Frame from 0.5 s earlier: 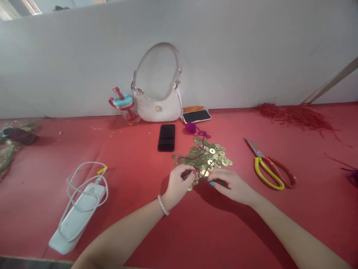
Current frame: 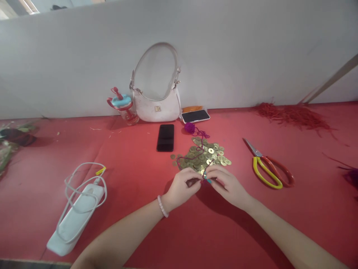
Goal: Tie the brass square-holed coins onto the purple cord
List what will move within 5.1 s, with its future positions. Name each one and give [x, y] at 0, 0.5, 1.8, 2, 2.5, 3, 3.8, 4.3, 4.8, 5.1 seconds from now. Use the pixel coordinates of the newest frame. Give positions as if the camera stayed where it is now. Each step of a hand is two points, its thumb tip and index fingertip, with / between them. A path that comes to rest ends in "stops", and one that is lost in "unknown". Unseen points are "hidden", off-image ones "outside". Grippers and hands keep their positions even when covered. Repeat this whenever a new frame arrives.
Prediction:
purple cord with brass coins tied on: [202, 178] [203, 178] [203, 179] [203, 179] [205, 185] [203, 183] [201, 178] [200, 178] [194, 169] [193, 167]
left hand: [200, 182]/[204, 181] [200, 180]/[204, 180] [200, 182]/[204, 182] [200, 183]/[204, 183] [204, 187]/[207, 187] [203, 183]/[207, 185] [199, 176]/[203, 177] [197, 174]/[200, 175] [192, 168]/[194, 168] [191, 168]/[193, 167]
right hand: [211, 180]/[206, 181] [208, 178]/[207, 180] [212, 182]/[208, 183] [210, 181]/[205, 181] [209, 179]/[208, 180] [206, 182]/[207, 187] [206, 182]/[203, 185] [205, 190]/[207, 193] [220, 178]/[218, 179] [216, 167]/[213, 162]

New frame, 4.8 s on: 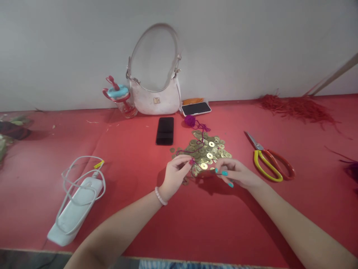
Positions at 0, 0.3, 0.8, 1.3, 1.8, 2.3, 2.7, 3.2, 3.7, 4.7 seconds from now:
purple cord with brass coins tied on: [194, 162] [193, 161] [192, 160] [192, 162] [192, 162] [198, 170] [199, 172] [202, 175] stops
left hand: [192, 162]/[194, 162] [191, 161]/[193, 160] [190, 161]/[193, 160] [190, 161]/[193, 160] [190, 162]/[193, 161] [194, 167]/[198, 166] [195, 169]/[200, 168] [197, 172]/[203, 172] [197, 173]/[203, 173] [199, 174]/[205, 174]
right hand: [221, 171]/[218, 172] [217, 160]/[213, 155] [207, 179]/[196, 177] [211, 195]/[199, 197] [202, 186]/[200, 189] [200, 179]/[209, 190] [201, 181]/[211, 194] [201, 180]/[209, 193] [200, 184]/[207, 193] [204, 177]/[204, 181]

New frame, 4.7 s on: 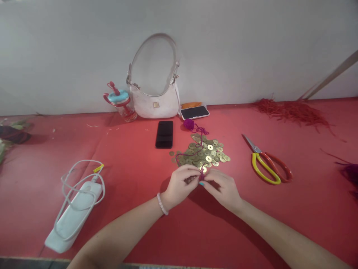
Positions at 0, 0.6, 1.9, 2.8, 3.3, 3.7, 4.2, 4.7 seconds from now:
purple cord with brass coins tied on: [201, 177] [201, 177] [204, 178] [207, 183] [203, 175] [202, 175] [200, 173] [198, 172]
left hand: [199, 178]/[204, 177] [198, 178]/[203, 177] [198, 178]/[204, 177] [205, 185]/[209, 187] [201, 176]/[204, 176] [201, 176]/[204, 175] [197, 174]/[202, 172] [196, 172]/[200, 169]
right hand: [203, 180]/[203, 184] [205, 178]/[201, 176] [213, 180]/[213, 184] [207, 173]/[205, 177] [208, 178]/[204, 172] [206, 178]/[205, 174] [210, 179]/[208, 176] [210, 181]/[203, 175]

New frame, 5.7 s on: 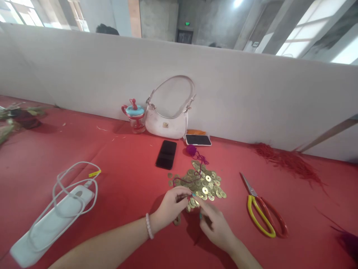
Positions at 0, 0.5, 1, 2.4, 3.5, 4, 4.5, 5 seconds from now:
purple cord with brass coins tied on: [190, 197] [189, 196] [196, 203] [198, 210] [195, 208] [189, 196] [197, 207] [197, 208]
left hand: [189, 200]/[193, 196] [187, 200]/[192, 195] [193, 206]/[197, 205] [195, 218]/[200, 219] [190, 208]/[195, 206] [187, 192]/[187, 193] [195, 208]/[197, 209] [194, 209]/[197, 208]
right hand: [204, 217]/[193, 195] [205, 222]/[191, 194] [204, 207]/[196, 198] [204, 202]/[200, 202] [203, 218]/[199, 220] [205, 211]/[200, 213] [207, 208]/[201, 206] [202, 208]/[197, 207]

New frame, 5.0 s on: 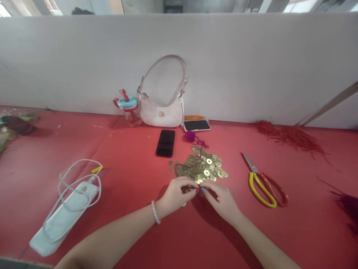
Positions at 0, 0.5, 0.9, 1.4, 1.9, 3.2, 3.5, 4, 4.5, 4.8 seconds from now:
purple cord with brass coins tied on: [199, 190] [198, 189] [197, 188] [199, 188] [198, 188] [193, 179] [193, 180] [193, 180] [196, 188] [197, 189]
left hand: [196, 191]/[200, 190] [196, 189]/[199, 188] [196, 188]/[200, 187] [196, 188]/[200, 187] [195, 189]/[200, 187] [191, 180]/[195, 179] [190, 180]/[194, 179] [190, 180]/[195, 180] [193, 186]/[199, 185] [194, 188]/[200, 187]
right hand: [204, 189]/[200, 189] [203, 189]/[200, 190] [203, 193]/[199, 192] [207, 187]/[201, 186] [207, 190]/[199, 189] [210, 193]/[209, 169] [222, 190]/[219, 192] [217, 191]/[218, 194] [197, 196]/[205, 210] [198, 196]/[205, 209]

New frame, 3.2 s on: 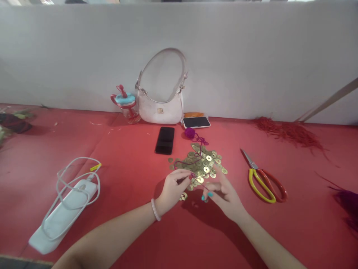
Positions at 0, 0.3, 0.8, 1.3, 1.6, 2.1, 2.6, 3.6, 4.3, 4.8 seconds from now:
purple cord with brass coins tied on: [193, 176] [193, 177] [193, 177] [196, 185] [197, 186] [198, 186] [199, 186] [199, 184] stops
left hand: [190, 178]/[195, 176] [190, 177]/[194, 176] [190, 177]/[195, 177] [193, 183]/[199, 182] [194, 185]/[200, 184] [194, 188]/[202, 186] [193, 188]/[201, 187] [194, 186]/[200, 186] [193, 186]/[199, 185] [192, 185]/[198, 183]
right hand: [210, 190]/[209, 166] [222, 187]/[219, 189] [217, 188]/[218, 191] [197, 193]/[204, 207] [197, 193]/[205, 206] [199, 188]/[198, 189] [204, 189]/[201, 189] [227, 171]/[222, 178] [206, 182]/[205, 185] [211, 182]/[206, 173]

